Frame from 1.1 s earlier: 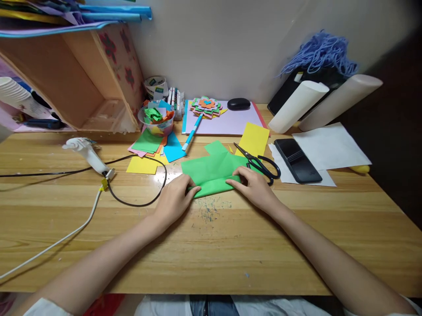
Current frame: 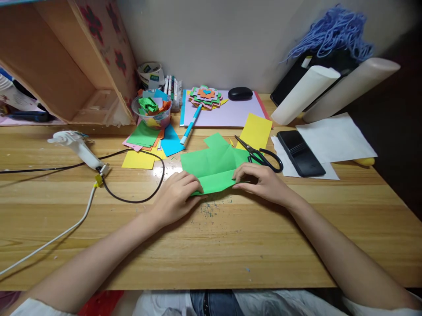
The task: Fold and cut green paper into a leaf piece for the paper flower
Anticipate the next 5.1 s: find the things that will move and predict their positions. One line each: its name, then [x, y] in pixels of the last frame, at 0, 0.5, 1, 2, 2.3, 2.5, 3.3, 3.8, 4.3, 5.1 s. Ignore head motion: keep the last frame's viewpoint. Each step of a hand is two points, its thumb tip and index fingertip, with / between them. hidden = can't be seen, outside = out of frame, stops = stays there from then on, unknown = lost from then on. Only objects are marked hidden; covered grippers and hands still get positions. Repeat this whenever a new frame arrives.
green origami paper sheet: [211, 171] [212, 176] [204, 166] [200, 170] [199, 170] [200, 176] [192, 180] [197, 182] stops
left hand: [227, 197]/[224, 195] [221, 201]/[224, 200] [214, 175]/[204, 158] [212, 177]/[197, 153] [214, 177]/[216, 176] [212, 174]/[218, 178] [208, 169]/[213, 172] [218, 182]/[217, 191] [229, 202]/[230, 179] [214, 173]/[218, 186]
right hand: [257, 187]/[262, 186] [265, 192]/[263, 192] [247, 174]/[252, 162] [238, 175]/[239, 172] [241, 186]/[229, 181] [236, 194]/[220, 191] [236, 190]/[243, 173] [228, 194]/[235, 190] [228, 196]/[233, 177] [236, 178]/[239, 186]

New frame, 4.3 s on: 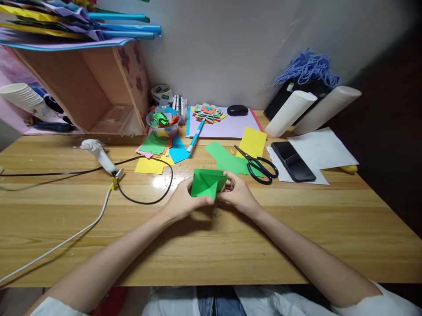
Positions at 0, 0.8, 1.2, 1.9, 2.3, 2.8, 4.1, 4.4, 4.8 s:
green origami paper sheet: [208, 184] [208, 183] [214, 188] [210, 179] [204, 181] [213, 186] [216, 204] [215, 202] [216, 207]
left hand: [238, 198]/[237, 181] [223, 176]/[226, 188] [237, 191]/[233, 198] [235, 191]/[231, 194] [227, 189]/[224, 193] [225, 182]/[226, 179] [237, 193]/[235, 205] [236, 188]/[233, 199] [235, 193]/[227, 203]
right hand: [235, 196]/[239, 181] [242, 180]/[245, 188] [240, 186]/[240, 191] [235, 190]/[236, 204] [241, 182]/[241, 195] [239, 186]/[237, 186] [239, 188]/[233, 186] [240, 185]/[236, 183] [237, 189]/[232, 185]

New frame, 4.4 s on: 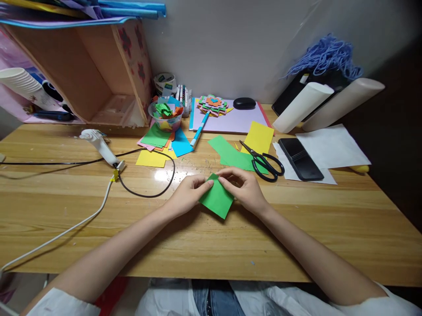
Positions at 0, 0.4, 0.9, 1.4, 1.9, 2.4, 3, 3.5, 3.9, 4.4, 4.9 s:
green origami paper sheet: [217, 197] [217, 202] [215, 204] [216, 203] [216, 207] [218, 209] [216, 207] [214, 205] [214, 205] [215, 207] [214, 197]
left hand: [239, 184]/[236, 195] [238, 188]/[230, 199] [235, 186]/[229, 197] [238, 186]/[238, 199] [237, 191]/[233, 203] [233, 195]/[229, 206] [232, 194]/[226, 204] [239, 189]/[235, 191] [238, 190]/[236, 191] [231, 194]/[236, 192] [234, 182]/[235, 182]
right hand: [243, 181]/[239, 179] [240, 184]/[235, 181] [245, 188]/[237, 189] [241, 188]/[239, 185] [238, 192]/[242, 191] [241, 193]/[242, 194] [241, 190]/[240, 191] [240, 189]/[241, 193] [239, 189]/[241, 192] [239, 190]/[243, 191] [241, 183]/[239, 181]

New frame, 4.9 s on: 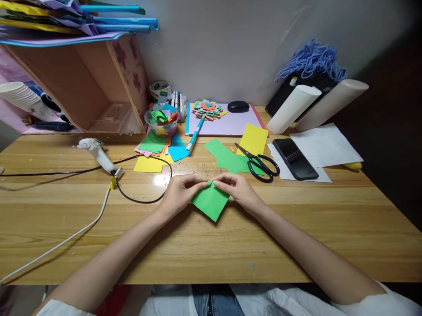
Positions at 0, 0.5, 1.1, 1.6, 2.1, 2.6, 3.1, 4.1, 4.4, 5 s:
green origami paper sheet: [211, 201] [208, 186] [206, 181] [213, 173] [201, 168] [206, 173] [209, 182] [211, 176] [210, 175] [208, 164]
left hand: [230, 186]/[232, 186] [224, 178]/[226, 168] [218, 172]/[221, 181] [222, 179]/[218, 160] [207, 164]/[213, 162] [217, 172]/[201, 148] [235, 191]/[236, 173] [227, 186]/[235, 184] [225, 184]/[232, 180] [232, 147]/[236, 135]
right hand: [237, 186]/[235, 185] [238, 185]/[241, 191] [241, 185]/[249, 190] [248, 177]/[248, 182] [244, 180]/[240, 179] [240, 184]/[241, 174] [237, 192]/[232, 180] [243, 187]/[263, 165] [242, 184]/[246, 171] [242, 139]/[239, 137]

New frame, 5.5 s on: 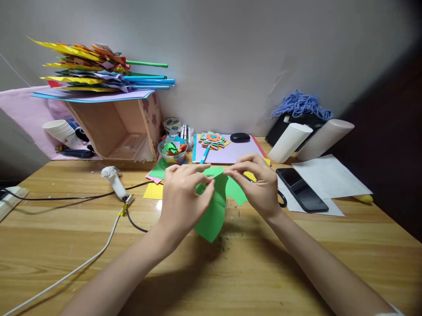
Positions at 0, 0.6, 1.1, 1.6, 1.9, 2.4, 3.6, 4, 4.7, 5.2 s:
green origami paper sheet: [212, 200] [211, 186] [210, 181] [219, 190] [221, 193] [216, 185] [209, 172] [199, 169] [201, 169] [207, 179]
left hand: [235, 182]/[238, 189] [220, 168]/[221, 170] [221, 168]/[222, 173] [230, 179]/[241, 178] [243, 184]/[245, 184] [238, 182]/[244, 185] [223, 160]/[227, 154] [220, 160]/[225, 153] [222, 162]/[228, 153] [245, 179]/[241, 168]
right hand: [254, 170]/[253, 168] [240, 191]/[240, 174] [243, 186]/[242, 177] [247, 180]/[246, 178] [248, 179]/[246, 177] [248, 179]/[246, 180] [262, 172]/[268, 171] [257, 176]/[264, 170] [254, 177]/[258, 176] [248, 184]/[253, 186]

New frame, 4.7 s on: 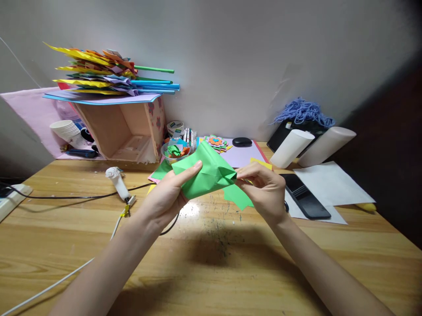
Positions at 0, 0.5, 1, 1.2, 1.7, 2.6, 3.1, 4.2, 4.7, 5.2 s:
green origami paper sheet: [206, 171] [211, 181] [219, 205] [227, 217] [223, 225] [218, 211] [217, 203] [217, 186] [222, 189] [225, 203]
left hand: [227, 165]/[232, 156] [249, 182]/[245, 172] [253, 197]/[254, 161] [252, 204]/[265, 184] [250, 202]/[255, 206] [246, 189]/[248, 180] [236, 182]/[241, 163] [244, 187]/[241, 172] [244, 192]/[245, 192] [249, 194]/[246, 201]
right hand: [257, 181]/[262, 180] [251, 187]/[256, 190] [253, 194]/[258, 193] [252, 204]/[256, 200] [252, 214]/[256, 211] [262, 202]/[263, 200] [258, 198]/[262, 198] [256, 192]/[257, 187] [259, 188]/[265, 173] [256, 194]/[259, 198]

